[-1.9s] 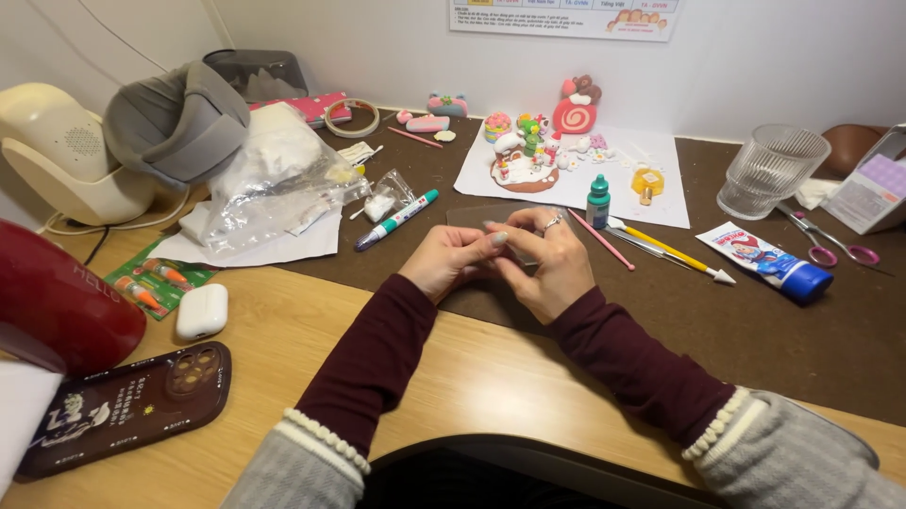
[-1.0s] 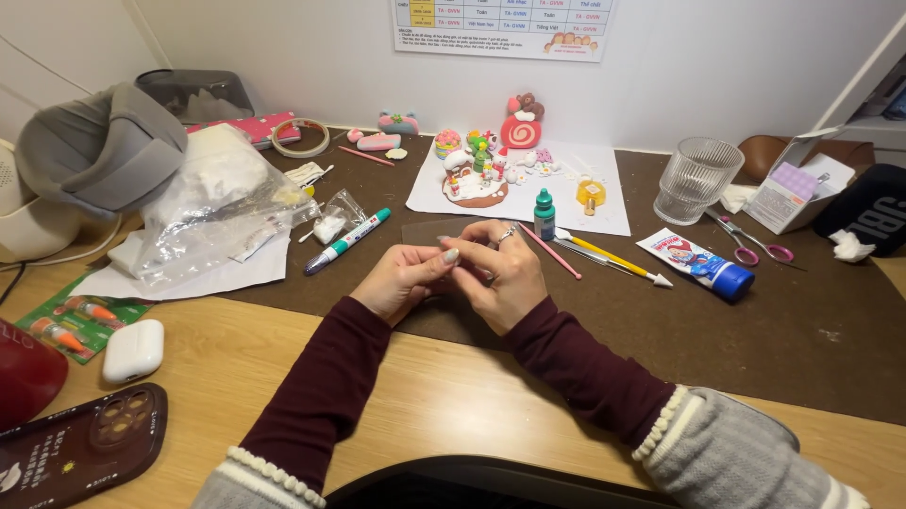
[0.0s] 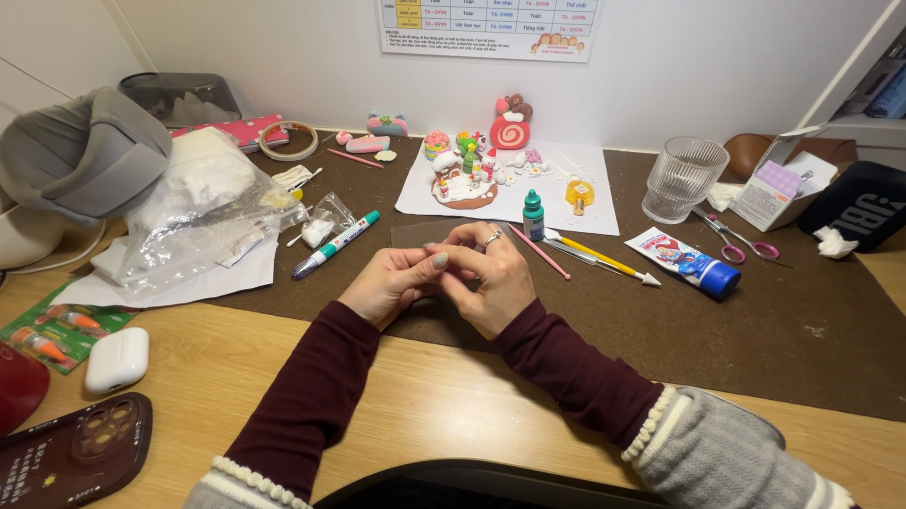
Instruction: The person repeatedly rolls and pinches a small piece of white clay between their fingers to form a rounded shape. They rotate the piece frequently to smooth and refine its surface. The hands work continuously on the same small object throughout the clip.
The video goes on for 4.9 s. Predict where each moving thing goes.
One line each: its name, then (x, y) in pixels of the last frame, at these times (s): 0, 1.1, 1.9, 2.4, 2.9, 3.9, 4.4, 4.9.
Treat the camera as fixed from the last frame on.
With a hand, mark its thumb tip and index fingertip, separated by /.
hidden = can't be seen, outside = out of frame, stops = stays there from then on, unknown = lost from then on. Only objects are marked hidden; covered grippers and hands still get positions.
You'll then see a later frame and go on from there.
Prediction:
small piece of white clay: hidden (440, 266) (439, 265) hidden hidden (463, 253) hidden hidden
left hand: (455, 253)/(467, 263) (448, 251)/(457, 272) (445, 245)/(455, 268) (447, 253)/(445, 273) (446, 258)/(448, 270) (419, 255)/(418, 237) (430, 271)/(429, 248) (433, 270)/(430, 247)
right hand: (437, 268)/(430, 252) (437, 272)/(430, 256) (437, 272)/(434, 257) (431, 273)/(433, 257) (439, 278)/(433, 253) (467, 255)/(453, 236) (468, 273)/(463, 256) (469, 264)/(467, 263)

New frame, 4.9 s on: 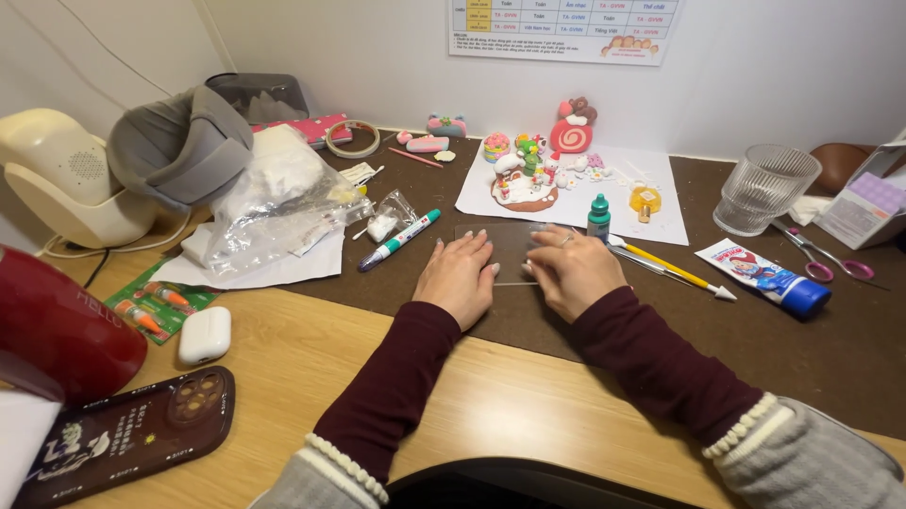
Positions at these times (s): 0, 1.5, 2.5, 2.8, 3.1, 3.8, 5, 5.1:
small piece of white clay: hidden (528, 254) (520, 251) (523, 255) (527, 253) (528, 257) (518, 259) (509, 251)
left hand: (495, 268)/(490, 245) (515, 243)/(530, 256) (514, 241)/(523, 266) (518, 244)/(526, 270) (518, 245)/(525, 270) (520, 250)/(526, 268) (512, 234)/(497, 279) (490, 218)/(501, 276)
right hand: (531, 264)/(528, 262) (533, 239)/(536, 265) (521, 237)/(517, 266) (523, 236)/(530, 266) (528, 232)/(539, 262) (531, 238)/(535, 265) (527, 249)/(527, 262) (529, 247)/(527, 259)

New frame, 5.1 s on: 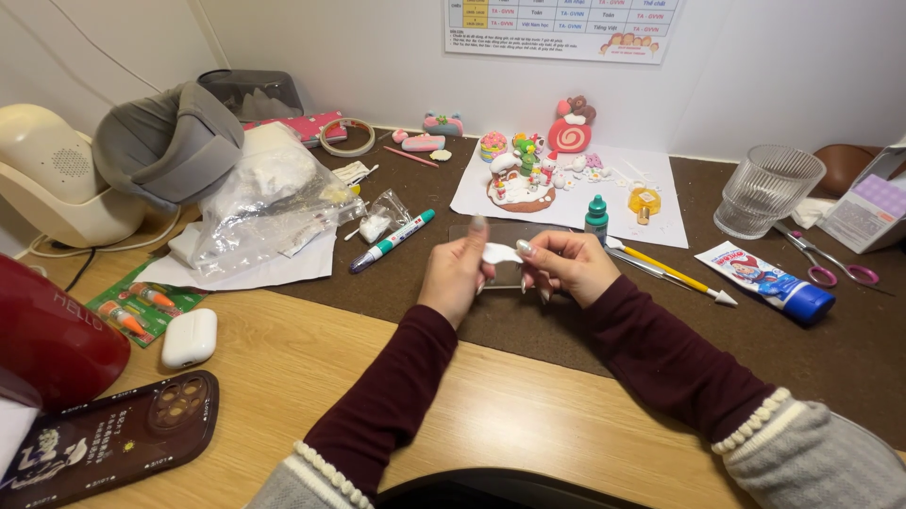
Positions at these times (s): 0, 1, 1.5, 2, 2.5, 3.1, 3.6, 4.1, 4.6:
small piece of white clay: (501, 253) (511, 267) (515, 251) (509, 262) (515, 262) (516, 256) (513, 259) (511, 265) (518, 269)
left hand: (481, 220)/(492, 278) (515, 244)/(518, 276) (504, 235)/(510, 266) (506, 243)/(507, 274) (507, 247)/(510, 247) (500, 247)/(506, 258) (504, 252)/(510, 262) (509, 249)/(513, 271) (509, 258)/(511, 265)
right hand: (521, 249)/(519, 262) (519, 260)/(531, 290) (532, 238)/(540, 265) (518, 268)/(516, 275) (524, 259)/(529, 276) (531, 240)/(529, 273) (527, 251)/(540, 284) (521, 270)/(520, 270) (527, 269)/(531, 269)

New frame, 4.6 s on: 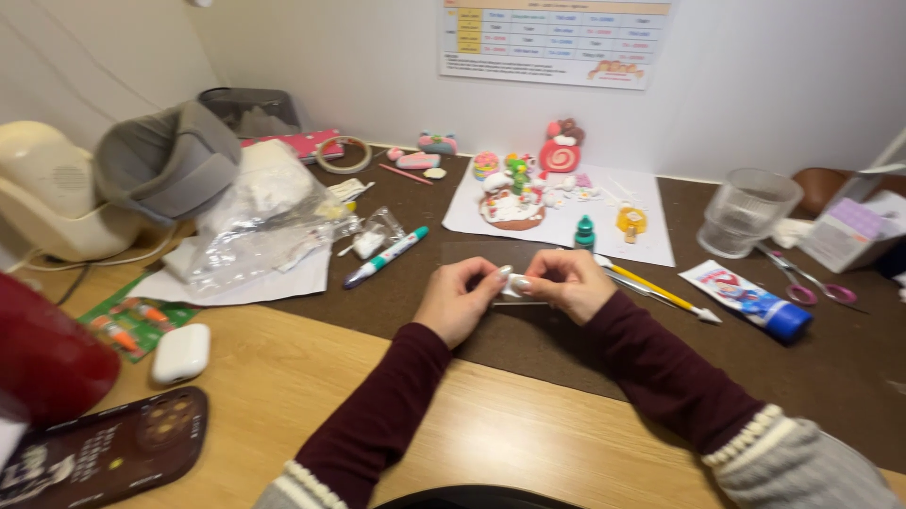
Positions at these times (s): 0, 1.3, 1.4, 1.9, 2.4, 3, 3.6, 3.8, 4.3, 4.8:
small piece of white clay: (511, 286) (504, 285) (503, 288) (498, 320) (521, 306) (518, 308) (524, 315) (527, 314) (527, 314) (532, 307)
left hand: (502, 274)/(504, 281) (500, 271)/(502, 286) (507, 278)/(501, 293) (506, 280)/(495, 307) (506, 278)/(510, 301) (513, 277)/(520, 293) (515, 286)/(517, 286) (521, 295)/(518, 287) (513, 291)/(518, 286) (523, 304)/(518, 285)
right hand: (520, 285)/(524, 286) (510, 290)/(509, 293) (506, 299)/(506, 297) (579, 317)/(568, 309) (562, 323)/(556, 290) (524, 311)/(521, 309) (528, 311)/(527, 309) (528, 311)/(527, 308) (531, 311)/(528, 306) (531, 302)/(531, 294)

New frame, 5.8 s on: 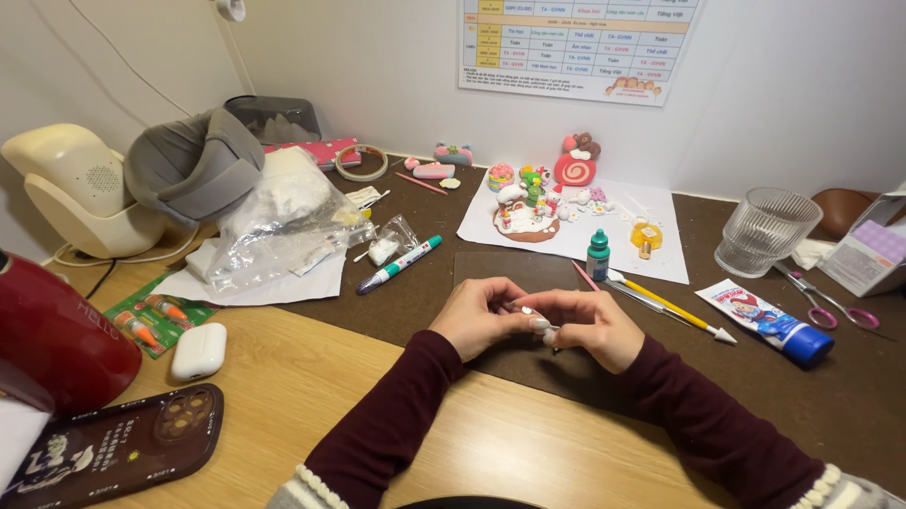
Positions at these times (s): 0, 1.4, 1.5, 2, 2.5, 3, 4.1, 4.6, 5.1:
small piece of white clay: (544, 329) (539, 306) (538, 308) (524, 301) (525, 303) (527, 305) hidden (535, 305) (539, 311)
left hand: (541, 328)/(533, 308) (544, 299)/(541, 319) (543, 310)/(541, 311) (543, 311)/(532, 320) (536, 308)/(535, 323) (535, 320)/(530, 320) (530, 298)/(533, 310) (529, 295)/(531, 301) (540, 308)/(546, 299)
right hand: (546, 342)/(520, 304) (535, 316)/(528, 266) (545, 312)/(537, 260) (530, 321)/(522, 295) (526, 321)/(527, 294) (526, 325)/(519, 290) (532, 315)/(523, 284) (539, 304)/(536, 301) (542, 310)/(559, 336)

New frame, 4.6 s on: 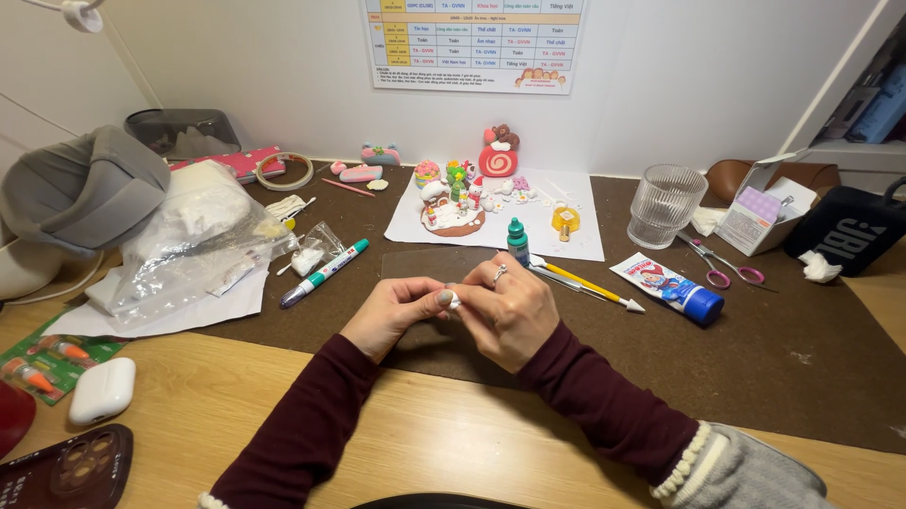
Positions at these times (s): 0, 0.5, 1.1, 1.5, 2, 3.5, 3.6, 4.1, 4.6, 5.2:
small piece of white clay: (454, 301) (460, 307) (455, 311) (451, 300) (446, 286) (460, 308) (459, 303) (443, 284) (452, 284) (461, 295)
left hand: (450, 292)/(455, 298) (460, 304)/(467, 294) (453, 306)/(453, 310) (461, 310)/(455, 317) (436, 274)/(437, 285) (458, 303)/(456, 307) (452, 297)/(454, 302) (427, 269)/(433, 279) (435, 279)/(438, 282) (457, 291)/(458, 293)
right hand: (455, 301)/(452, 297) (460, 306)/(479, 329) (456, 318)/(464, 301) (460, 319)/(467, 316) (465, 297)/(461, 295) (461, 312)/(461, 306) (458, 312)/(461, 307) (461, 297)/(459, 296) (470, 289)/(462, 282) (464, 297)/(467, 287)

